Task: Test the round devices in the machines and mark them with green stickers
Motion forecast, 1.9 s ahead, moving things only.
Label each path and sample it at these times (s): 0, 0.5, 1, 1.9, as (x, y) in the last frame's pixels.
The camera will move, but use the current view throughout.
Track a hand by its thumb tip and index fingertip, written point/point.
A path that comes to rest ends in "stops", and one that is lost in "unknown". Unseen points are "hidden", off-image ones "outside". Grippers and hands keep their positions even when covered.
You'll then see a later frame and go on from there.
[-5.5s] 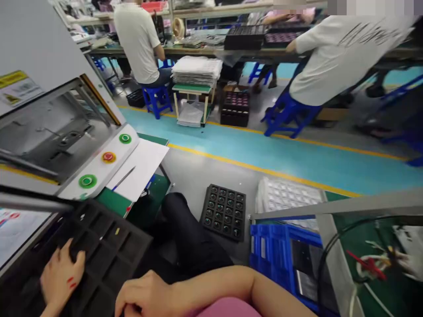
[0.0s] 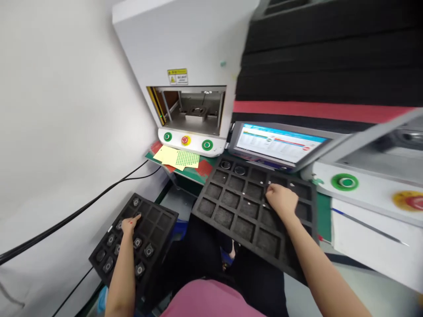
round black device: hidden (238, 200) (280, 200) (246, 194)
left hand: (141, 211)/(138, 212) (238, 198)/(235, 200) (294, 198)/(277, 201) (254, 195)/(246, 200)
right hand: (263, 190)/(269, 192) (268, 179)/(271, 179) (277, 173)/(276, 174) (285, 215)/(286, 216)

